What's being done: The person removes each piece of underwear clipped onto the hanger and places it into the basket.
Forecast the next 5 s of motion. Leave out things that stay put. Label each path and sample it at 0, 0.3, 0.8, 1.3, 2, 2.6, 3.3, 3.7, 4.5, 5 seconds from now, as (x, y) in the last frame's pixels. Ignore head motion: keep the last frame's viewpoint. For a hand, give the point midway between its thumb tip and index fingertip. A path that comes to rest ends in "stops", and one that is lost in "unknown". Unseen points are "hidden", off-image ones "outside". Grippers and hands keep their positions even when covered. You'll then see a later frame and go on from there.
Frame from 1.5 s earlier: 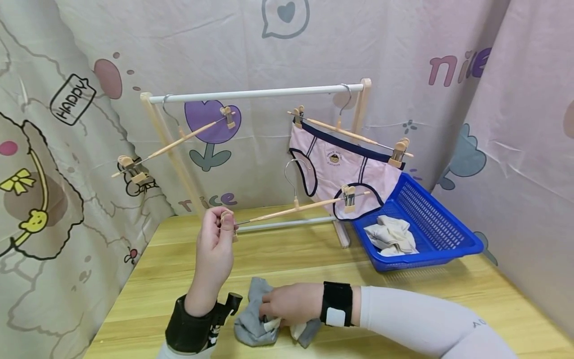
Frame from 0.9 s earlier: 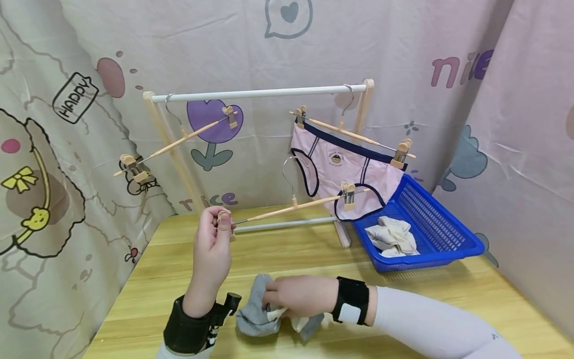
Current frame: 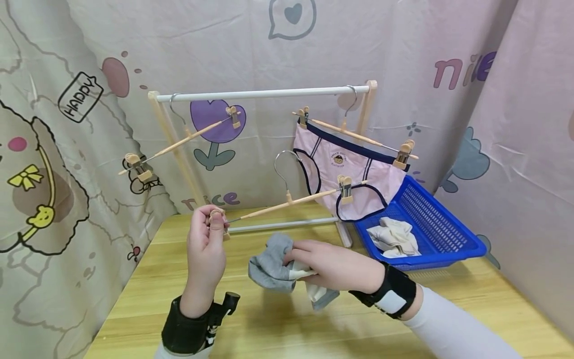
gray and white underwear: (282, 267) (289, 257) (307, 239) (337, 219) (382, 200) (427, 188) (451, 181) (441, 181) (423, 194) (409, 207)
wooden clip hanger: (289, 202) (287, 201) (277, 195) (270, 190) (268, 191) (268, 191) (264, 190) stops
left hand: (222, 214) (219, 213) (208, 213) (202, 210) (200, 211) (199, 211) (195, 211) (195, 211) stops
right hand: (296, 276) (306, 267) (323, 251) (352, 232) (397, 215) (442, 200) (467, 187) (452, 188) (435, 203) (420, 217)

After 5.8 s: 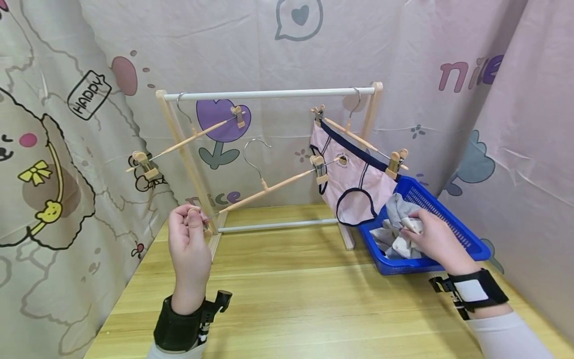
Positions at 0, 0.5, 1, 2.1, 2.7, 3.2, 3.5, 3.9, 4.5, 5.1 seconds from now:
gray and white underwear: (402, 219) (402, 227) (400, 232) (401, 231) (401, 233) (400, 235) stops
wooden clip hanger: (265, 189) (263, 189) (261, 188) (262, 178) (257, 172) (254, 167) (253, 164) (253, 162) (253, 160) (249, 158)
left hand: (196, 210) (192, 210) (190, 209) (190, 197) (185, 190) (184, 185) (183, 181) (183, 179) stops
right hand: (413, 228) (412, 234) (412, 239) (408, 241) (408, 241) (407, 240) (409, 229) (410, 225) (404, 219) (391, 225)

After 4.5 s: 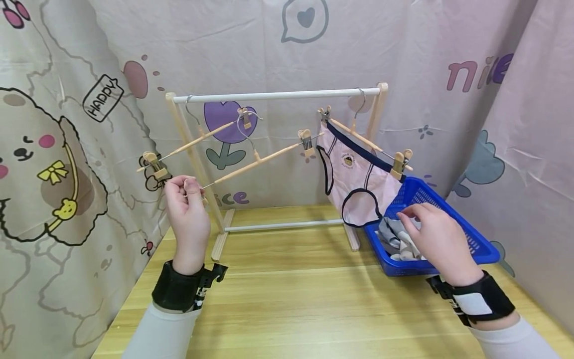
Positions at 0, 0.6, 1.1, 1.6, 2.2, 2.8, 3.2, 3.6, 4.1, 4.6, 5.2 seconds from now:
wooden clip hanger: (258, 161) (255, 158) (249, 152) (247, 143) (243, 133) (240, 131) (237, 130) (237, 131) (231, 136) stops
left hand: (191, 178) (188, 175) (183, 170) (183, 160) (181, 149) (184, 145) (181, 143) (182, 143) (179, 150) stops
right hand: (410, 220) (396, 226) (386, 230) (381, 235) (374, 239) (377, 239) (376, 239) (377, 240) (375, 242) (374, 243) (370, 244)

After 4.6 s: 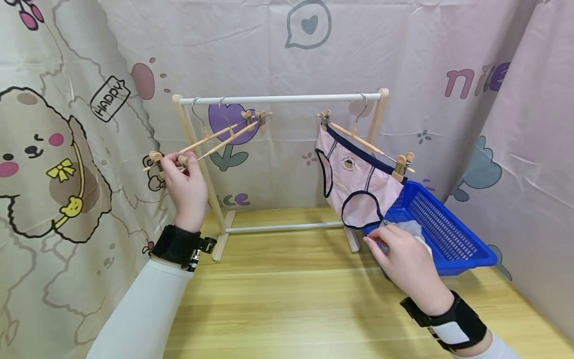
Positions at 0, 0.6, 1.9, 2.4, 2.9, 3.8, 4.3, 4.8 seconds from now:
pink underwear with navy trim: (357, 178) (357, 178) (357, 178) (357, 178) (357, 178) (357, 178) (373, 203) (330, 152)
left hand: (186, 152) (188, 148) (330, 161) (358, 166) (380, 164) (406, 168) (408, 170) (396, 173)
right hand: (373, 243) (369, 245) (367, 248) (368, 251) (369, 253) (373, 255) (377, 256) (372, 254)

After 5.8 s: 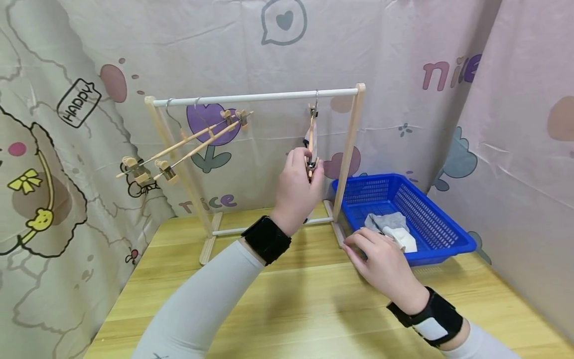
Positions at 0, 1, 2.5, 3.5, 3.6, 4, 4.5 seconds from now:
pink underwear with navy trim: (313, 148) (314, 170) (312, 172) (300, 193) (299, 195) (298, 204) (293, 213)
wooden clip hanger: (312, 132) (312, 134) (308, 134) (296, 157) (294, 159) (295, 166) (290, 174)
left hand: (322, 159) (304, 160) (288, 174) (272, 203) (271, 205) (267, 211) (257, 216)

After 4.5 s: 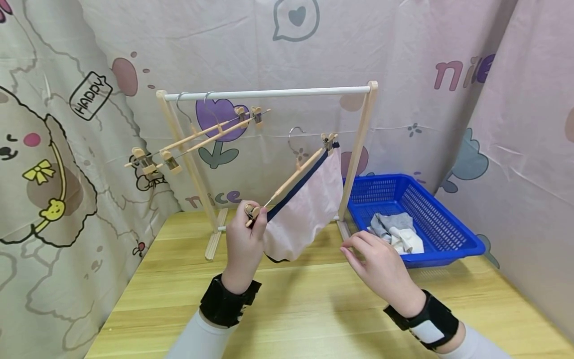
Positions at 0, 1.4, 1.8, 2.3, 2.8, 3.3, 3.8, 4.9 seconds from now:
pink underwear with navy trim: (305, 211) (295, 220) (295, 220) (299, 227) (307, 231) (309, 234) stops
wooden clip hanger: (300, 172) (290, 179) (290, 180) (300, 186) (310, 194) (312, 195) (314, 196) (306, 202)
left hand: (266, 213) (249, 216) (247, 216) (249, 217) (256, 219) (259, 217) (262, 220) (252, 216)
right hand: (349, 254) (342, 228) (348, 199) (352, 172) (353, 172) (358, 178) (362, 178) (361, 184)

